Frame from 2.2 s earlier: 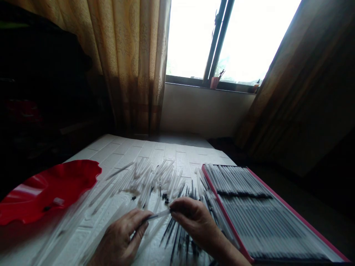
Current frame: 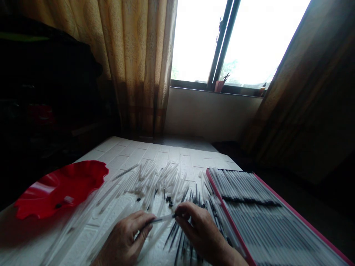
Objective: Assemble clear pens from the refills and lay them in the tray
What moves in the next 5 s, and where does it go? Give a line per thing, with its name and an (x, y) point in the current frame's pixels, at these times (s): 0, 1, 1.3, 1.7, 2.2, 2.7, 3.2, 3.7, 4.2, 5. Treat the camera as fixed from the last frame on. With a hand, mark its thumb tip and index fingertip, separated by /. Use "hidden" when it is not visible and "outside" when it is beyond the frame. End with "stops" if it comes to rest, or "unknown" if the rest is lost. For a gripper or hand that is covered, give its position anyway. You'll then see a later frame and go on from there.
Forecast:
clear pen barrel: (159, 219) (158, 224) (158, 220) (158, 222) (161, 226) (176, 218) (191, 202) (186, 205) (178, 211) (176, 219)
clear pen cap: hidden hidden hidden hidden hidden hidden (163, 187) (163, 198) (163, 208) (162, 215)
left hand: (152, 224)/(157, 219) (152, 230)/(159, 222) (150, 226)/(157, 221) (152, 229)/(158, 222) (152, 229)/(158, 225) (150, 223)/(153, 218) (166, 189)/(167, 182) (161, 198)/(163, 197) (162, 209)/(164, 208) (162, 213)/(157, 229)
right hand: (179, 217)/(177, 219) (177, 216)/(186, 235) (178, 219)/(178, 222) (177, 215)/(185, 231) (172, 229)/(167, 231) (183, 221)/(182, 229) (195, 205)/(189, 207) (190, 208)/(185, 210) (185, 216)/(178, 216) (182, 222)/(179, 229)

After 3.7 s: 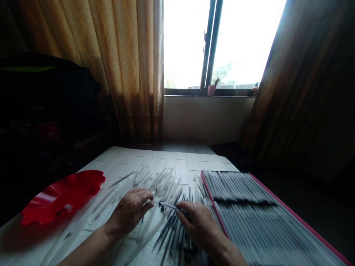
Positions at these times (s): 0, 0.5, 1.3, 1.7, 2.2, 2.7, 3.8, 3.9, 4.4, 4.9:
clear pen barrel: (174, 208) (166, 214) (164, 220) (161, 224) (161, 217) (222, 211) hidden hidden hidden hidden
clear pen cap: (153, 202) (151, 211) (150, 218) (149, 220) hidden hidden hidden hidden hidden hidden
left hand: (151, 202)/(153, 201) (150, 211)/(153, 211) (149, 215)/(145, 231) (150, 217)/(145, 233) (150, 211)/(147, 227) (150, 222)/(155, 220) (129, 194)/(132, 193) (125, 191)/(128, 191) (125, 197)/(129, 196) (124, 195)/(129, 194)
right hand: (177, 210)/(174, 212) (172, 218)/(167, 219) (168, 224)/(167, 231) (167, 227)/(164, 234) (166, 224)/(161, 220) (217, 212)/(212, 211) (231, 220)/(227, 222) (231, 218)/(228, 221) (180, 200)/(180, 205) (148, 188)/(145, 192)

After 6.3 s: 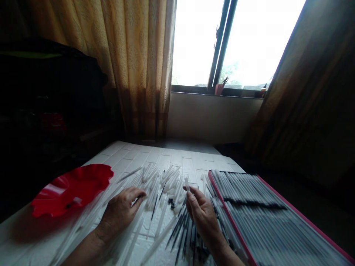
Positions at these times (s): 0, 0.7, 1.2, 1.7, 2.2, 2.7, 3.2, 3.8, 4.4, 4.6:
clear pen barrel: (189, 191) (186, 194) (180, 200) (180, 202) (181, 203) (177, 203) (175, 205) (173, 209) (185, 195) (184, 194)
thin black pen refill: hidden (155, 205) (155, 205) (157, 203) (159, 202) (160, 200) (160, 203) hidden hidden hidden
left hand: (143, 197)/(147, 197) (137, 203)/(143, 200) (154, 205)/(153, 206) (156, 209)/(154, 207) (153, 207)/(152, 209) (153, 202)/(156, 207) (151, 205)/(155, 209) (170, 200)/(175, 189) (168, 201)/(173, 201) (168, 197)/(172, 197)
right hand: (187, 191)/(182, 188) (184, 193)/(178, 193) (178, 199)/(172, 203) (177, 202)/(171, 202) (180, 205)/(174, 199) (181, 204)/(173, 199) (179, 206)/(172, 201) (173, 216)/(167, 212) (185, 196)/(181, 194) (184, 196)/(180, 194)

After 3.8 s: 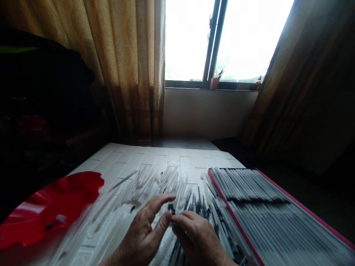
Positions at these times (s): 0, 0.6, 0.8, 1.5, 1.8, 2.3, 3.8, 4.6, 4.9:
clear pen barrel: (174, 219) (187, 203) (186, 202) (170, 222) (168, 224) (168, 226) stops
small black pen tip: hidden (171, 205) (169, 207) (157, 221) (157, 222) (158, 224) (156, 227) stops
left hand: (170, 213)/(175, 198) (168, 210)/(173, 209) (167, 204)/(172, 204) (157, 221)/(157, 218) (159, 223)/(158, 219) (158, 226)/(158, 224) (155, 228)/(157, 226) stops
right hand: (175, 227)/(167, 224) (187, 205)/(182, 202) (186, 205)/(181, 202) (176, 226)/(170, 225) (175, 228)/(169, 226) (172, 227)/(167, 230) (175, 235)/(171, 222) (173, 229)/(170, 230) (176, 232)/(174, 230)

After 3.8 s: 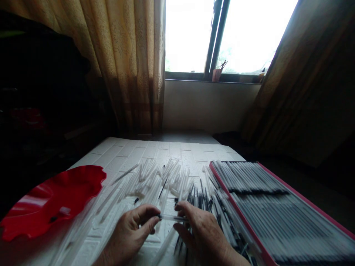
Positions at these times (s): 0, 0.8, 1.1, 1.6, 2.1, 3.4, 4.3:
clear pen barrel: (174, 218) (171, 216) (173, 218) (172, 217) (171, 218) (164, 225) (158, 219)
left hand: (159, 218)/(161, 217) (159, 219)/(160, 217) (158, 218)/(160, 216) (159, 218)/(160, 216) (160, 219)/(161, 220) (154, 232)/(161, 227) (152, 223)/(159, 220)
right hand: (179, 225)/(175, 212) (177, 219)/(174, 220) (180, 221)/(178, 220) (178, 220)/(177, 220) (177, 221)/(176, 224) (177, 229)/(171, 228) (198, 220)/(195, 203)

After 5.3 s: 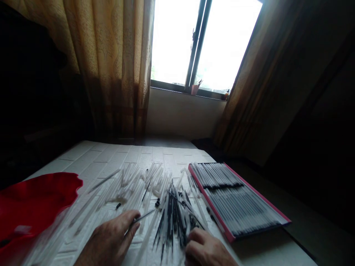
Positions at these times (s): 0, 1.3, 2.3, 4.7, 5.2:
clear pen barrel: (140, 217) (143, 217) hidden (227, 200) (224, 201)
clear pen cap: hidden hidden (173, 208) (227, 180) hidden
right hand: (189, 252)/(188, 257) (181, 196)/(175, 195) (173, 204)/(173, 206) (222, 176)/(220, 169) (215, 192)/(210, 183)

